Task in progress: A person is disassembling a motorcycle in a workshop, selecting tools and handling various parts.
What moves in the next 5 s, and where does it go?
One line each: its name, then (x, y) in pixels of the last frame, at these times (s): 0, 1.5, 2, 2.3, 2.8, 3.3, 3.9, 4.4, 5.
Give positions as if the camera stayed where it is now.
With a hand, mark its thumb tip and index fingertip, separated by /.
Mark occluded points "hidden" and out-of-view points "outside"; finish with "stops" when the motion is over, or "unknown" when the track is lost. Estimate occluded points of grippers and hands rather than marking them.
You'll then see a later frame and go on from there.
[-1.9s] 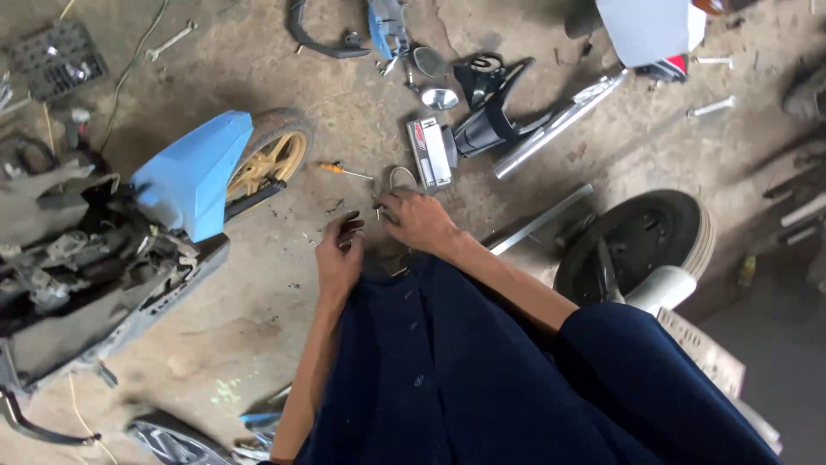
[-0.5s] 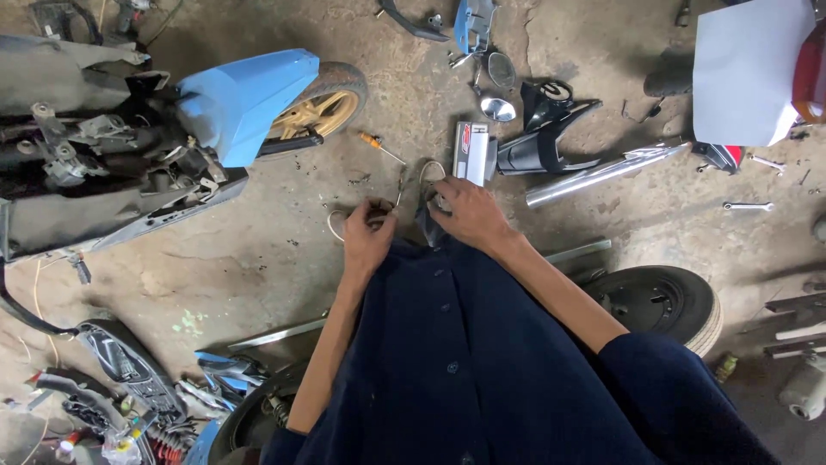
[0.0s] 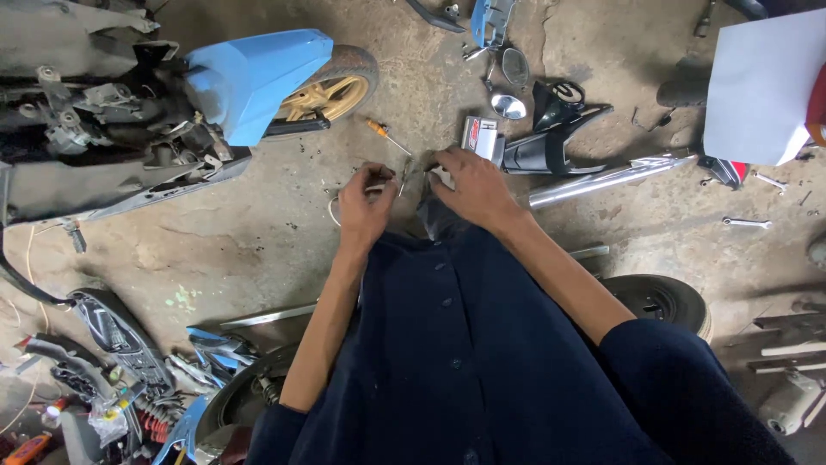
left hand: (393, 180)/(391, 176) (428, 186)/(431, 185) (400, 203)/(399, 200) (394, 203)/(391, 199) (395, 202)/(391, 197) (393, 205)/(390, 200) (387, 207)/(384, 203) (382, 203)/(383, 198) (376, 138)/(380, 132)
right hand: (431, 177)/(437, 166) (459, 210)/(467, 195) (438, 211)/(443, 196) (431, 209)/(435, 194) (428, 206)/(431, 190) (426, 205)/(431, 189) (419, 210)/(423, 191) (418, 208)/(422, 190) (419, 140)/(422, 132)

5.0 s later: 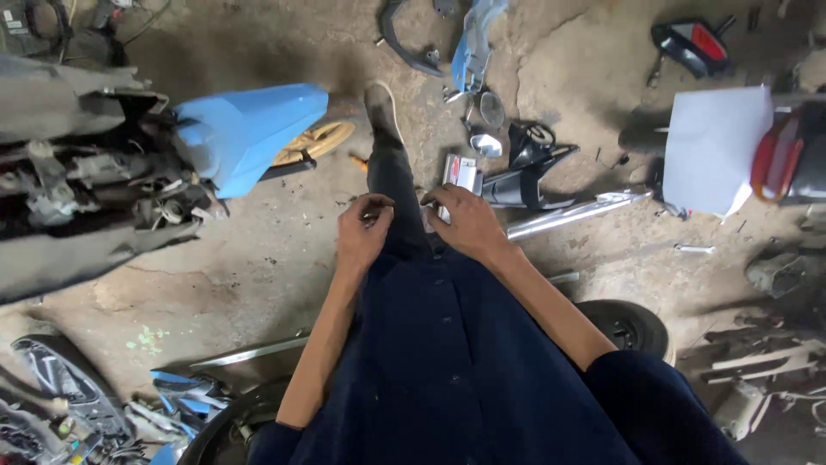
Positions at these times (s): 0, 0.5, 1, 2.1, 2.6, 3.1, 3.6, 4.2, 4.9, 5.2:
black curved rear grab rail: (398, 46) (398, 46) (398, 46) (423, 39) (409, 23) (387, 43) (486, 45) (516, 50) (525, 51) (527, 46)
carbon-pattern black cover panel: hidden outside outside outside outside outside (586, 34) (594, 56) (561, 59) (565, 53)
left hand: (387, 208)/(390, 202) outside outside (406, 29)/(399, 12) (393, 38)/(382, 27) (391, 42)/(374, 32) (500, 43)/(495, 29) (542, 45)/(538, 34) (558, 35)/(556, 20) (537, 23)/(530, 27)
right hand: (428, 210)/(430, 202) outside outside outside outside outside (563, 69)/(585, 62) (577, 83)/(597, 78) (563, 88)/(561, 88) (557, 74)/(575, 74)

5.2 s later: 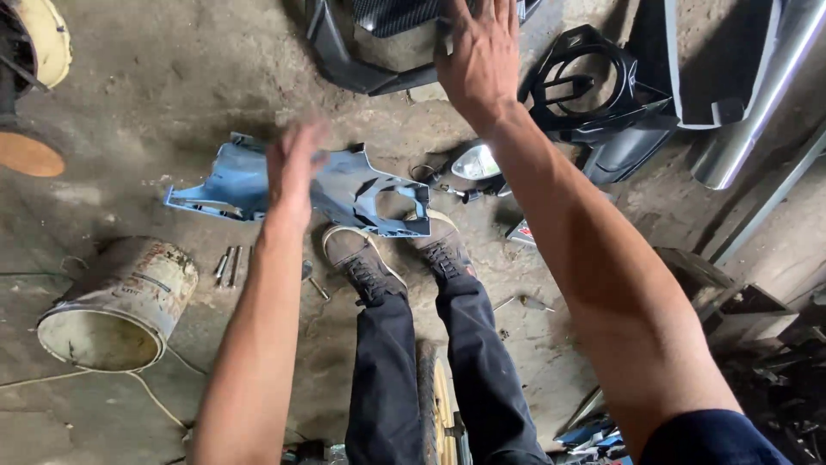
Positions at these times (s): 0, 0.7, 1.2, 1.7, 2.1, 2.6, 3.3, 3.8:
carbon-pattern black cover panel: (394, 14) outside stops
blue plastic fairing panel: (310, 190) (304, 172) (311, 14) (456, 2) outside stops
black plastic rear fender: (652, 103) (652, 103) (652, 103) (652, 103) (652, 103) (658, 104) (646, 90) (625, 57)
left hand: (316, 125)/(318, 115) (347, 203)/(317, 203) (366, 114)/(308, 100) (427, 134)/(413, 108) (367, 261)/(359, 252) (394, 220)/(385, 205) (380, 249)/(374, 238) (367, 262)/(363, 252)
right hand: (438, 39)/outside (373, 243)/(379, 229) (417, 166)/(427, 158) unknown

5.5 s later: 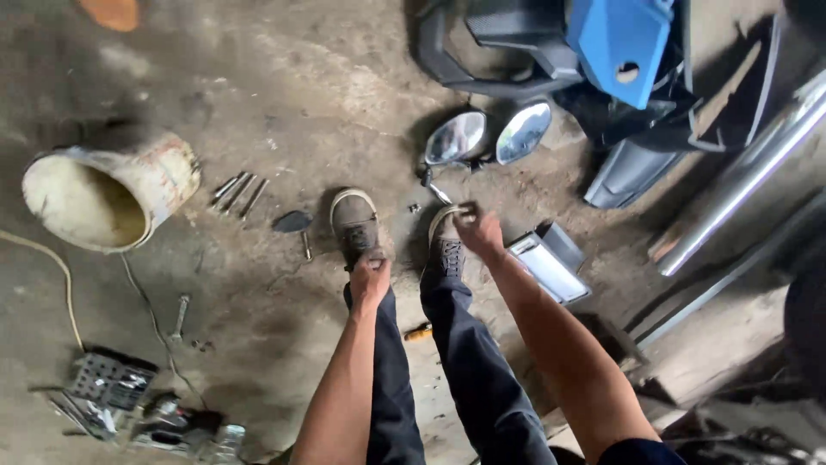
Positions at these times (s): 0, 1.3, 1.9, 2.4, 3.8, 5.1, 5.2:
left hand: (388, 259)/(384, 254) (262, 372)/(273, 354) (251, 448)/(255, 427) (278, 450)/(278, 447) outside outside outside
right hand: (452, 210)/(464, 206) (239, 389)/(237, 381) outside outside/(230, 459) outside outside outside

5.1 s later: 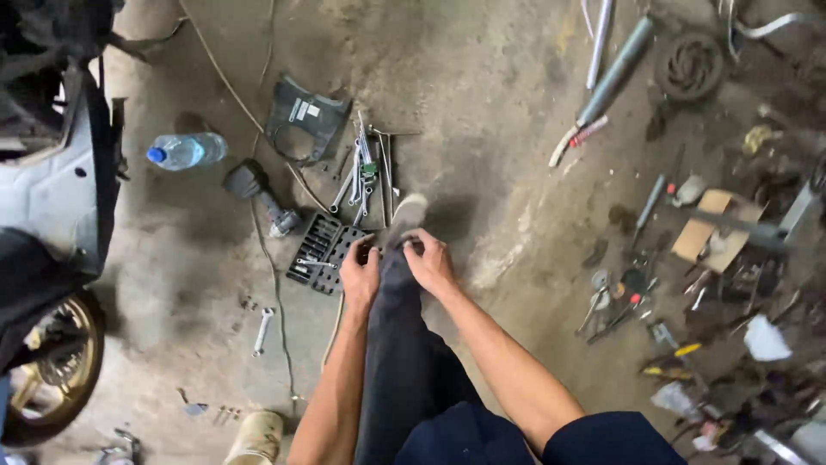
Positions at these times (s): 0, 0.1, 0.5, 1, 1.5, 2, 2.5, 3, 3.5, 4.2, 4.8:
silver ring wrench: hidden hidden hidden hidden hidden (364, 177) (363, 182) (400, 156) stops
pair of silver ring spanners: hidden hidden hidden hidden hidden (371, 194) (371, 194) (374, 179) (344, 179) (343, 176) (342, 171)
left hand: (375, 249)/(372, 235) (371, 238)/(369, 225) (375, 184)/(370, 180) (361, 124)/(355, 127) (378, 130)/(376, 137) (399, 161)/(413, 161) (396, 162)/(402, 159) (399, 161)/(407, 165) (394, 157)/(400, 160) stops
right hand: (407, 246)/(405, 238) (404, 232)/(399, 226) (395, 150)/(390, 151) (350, 96)/(349, 100) (348, 108)/(349, 111) (364, 160)/(360, 159) (371, 161)/(363, 167) (383, 155)/(371, 161) (349, 163)/(341, 170) (348, 164)/(342, 162) (349, 165)/(340, 161)

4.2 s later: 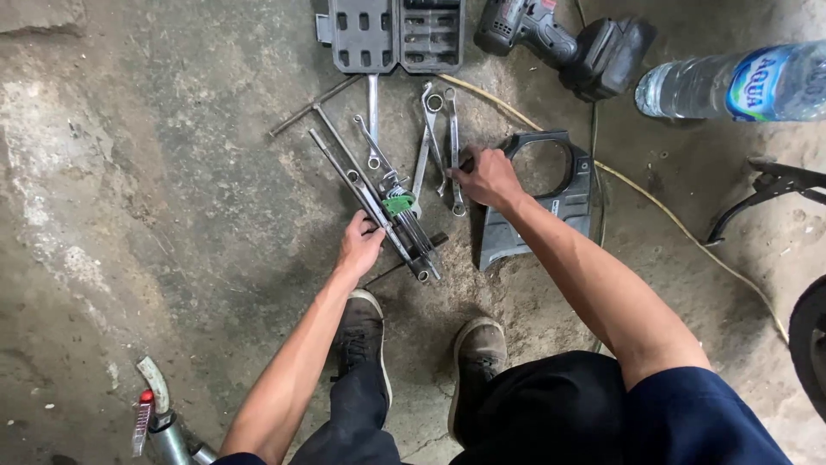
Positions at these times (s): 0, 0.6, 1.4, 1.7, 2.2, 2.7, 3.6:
left hand: (387, 229)/(371, 212) (384, 232)/(368, 216) (532, 228)/(531, 201) unknown
right hand: (453, 173)/(463, 168) (452, 174)/(465, 168) (575, 218)/(575, 209) unknown

